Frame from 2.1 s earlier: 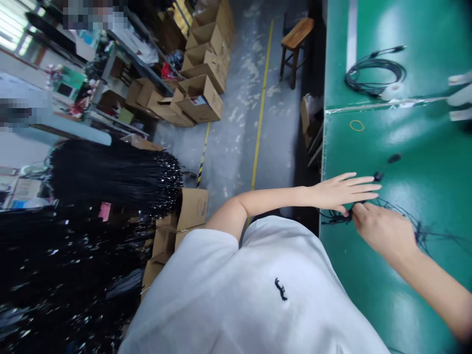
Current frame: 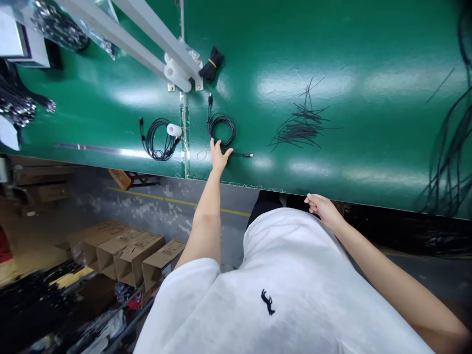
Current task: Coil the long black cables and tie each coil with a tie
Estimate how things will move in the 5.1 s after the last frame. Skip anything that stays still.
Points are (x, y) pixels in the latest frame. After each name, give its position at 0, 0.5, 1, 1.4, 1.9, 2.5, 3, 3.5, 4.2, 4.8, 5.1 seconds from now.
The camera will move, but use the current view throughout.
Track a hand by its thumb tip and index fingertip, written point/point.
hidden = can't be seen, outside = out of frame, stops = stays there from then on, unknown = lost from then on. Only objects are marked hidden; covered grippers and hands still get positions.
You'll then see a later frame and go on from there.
black cable with plugs: (221, 130) (235, 136) (257, 180) (294, 194) (325, 211) (330, 220) (335, 220) (332, 220) (307, 221) (300, 215) (295, 210)
left hand: (230, 149)/(221, 140) (225, 136)/(220, 134) (243, 183)/(244, 178) (278, 186)/(280, 184) (298, 207)/(304, 197) (306, 216)/(313, 200) (309, 211)/(318, 198) (329, 214)/(324, 208) (303, 210)/(299, 211) (293, 210)/(293, 206) (292, 205)/(293, 201)
right hand: (307, 193)/(307, 201) (247, 151)/(241, 145) (259, 166)/(259, 165) (293, 184)/(289, 174) (330, 201)/(318, 189) (330, 212)/(314, 195) (334, 215)/(315, 199) (330, 213)/(311, 197) (316, 212)/(314, 206) (311, 210)/(302, 196) (304, 202)/(295, 186)

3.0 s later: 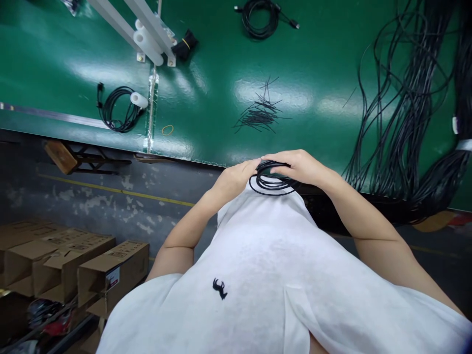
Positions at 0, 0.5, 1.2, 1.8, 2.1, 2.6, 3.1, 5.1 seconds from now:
black cable with plugs: (272, 177) (269, 175) (253, 181) (245, 172) (242, 168) (238, 159) (234, 139) (193, 108)
left hand: (254, 172)/(262, 162) (265, 167)/(265, 169) (247, 165)/(247, 173) (237, 162)/(242, 167) (237, 159)/(242, 163) (231, 149)/(236, 153) (210, 133)/(223, 140) (346, 238)/(349, 233)
right hand: (270, 171)/(258, 160) (266, 166)/(254, 156) (260, 173)/(260, 171) (252, 164)/(250, 159) (248, 159)/(245, 151) (243, 148)/(244, 150) (248, 127)/(246, 139) (398, 233)/(378, 230)

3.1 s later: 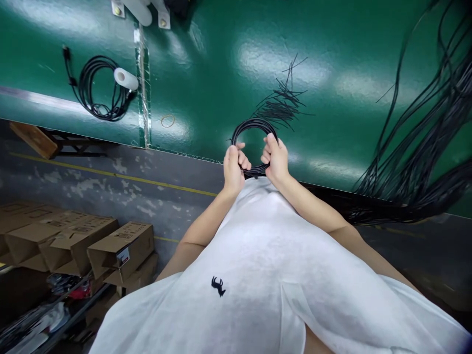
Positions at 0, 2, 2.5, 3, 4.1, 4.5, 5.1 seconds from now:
black cable with plugs: (254, 146) (200, 96) stops
black cable with plugs: hidden (387, 217) (334, 216) (305, 199) (284, 232) (277, 230) (294, 236)
left hand: (227, 140)/(241, 146) (350, 241)/(354, 236) (274, 203)/(271, 206) (260, 220)/(259, 218) (266, 230)/(274, 242) (266, 230)/(271, 223) (289, 248)/(293, 250)
right hand: (272, 133)/(266, 143) (408, 252)/(388, 245) unknown

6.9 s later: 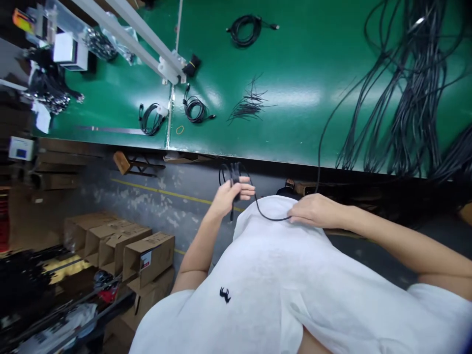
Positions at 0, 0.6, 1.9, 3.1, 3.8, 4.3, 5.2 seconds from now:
black cable with plugs: (236, 180) (226, 186) (250, 186) (241, 188) (238, 185) (219, 171) (222, 158)
thin black twist tie: hidden hidden hidden hidden hidden (273, 110) (227, 165)
left hand: (239, 185)/(245, 182) (218, 182)/(224, 171) (264, 195)/(265, 197) (225, 182)/(232, 195) (225, 187)/(230, 191) (217, 173)/(223, 178) (221, 167)/(226, 161)
right hand: (283, 222)/(284, 219) (307, 204)/(310, 208) (272, 201)/(270, 202) (246, 177)/(249, 178) (256, 157)/(254, 156) (277, 114)/(277, 112) (227, 168)/(231, 173)

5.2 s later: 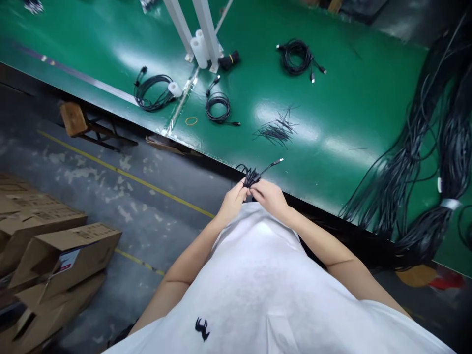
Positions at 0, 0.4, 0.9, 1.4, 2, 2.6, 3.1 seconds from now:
black cable with plugs: (249, 178) (247, 189) (247, 183) (249, 171) (252, 181) (259, 175) (257, 179)
left hand: (248, 189)/(252, 182) (251, 199)/(249, 200) (258, 192)/(257, 188) (249, 172)/(256, 168) (252, 170)/(249, 168) (262, 176)/(262, 172) unknown
right hand: (251, 190)/(251, 195) (245, 201)/(250, 198) (248, 195)/(255, 188) (253, 172)/(253, 173) (255, 161)/(255, 163) (260, 163)/(260, 164) (262, 161)/(261, 163)

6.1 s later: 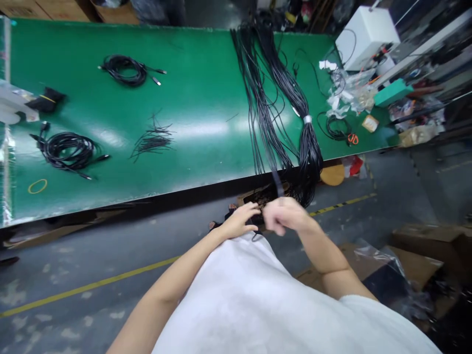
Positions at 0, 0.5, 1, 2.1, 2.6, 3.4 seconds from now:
black cable with plugs: (276, 185) (295, 263) (222, 171) (201, 226) (179, 228) (176, 228)
left hand: (255, 227)/(256, 217) (236, 232)/(237, 232) (206, 223)/(210, 230) (195, 231)/(206, 228) (149, 219)/(162, 218) (161, 220)/(170, 218)

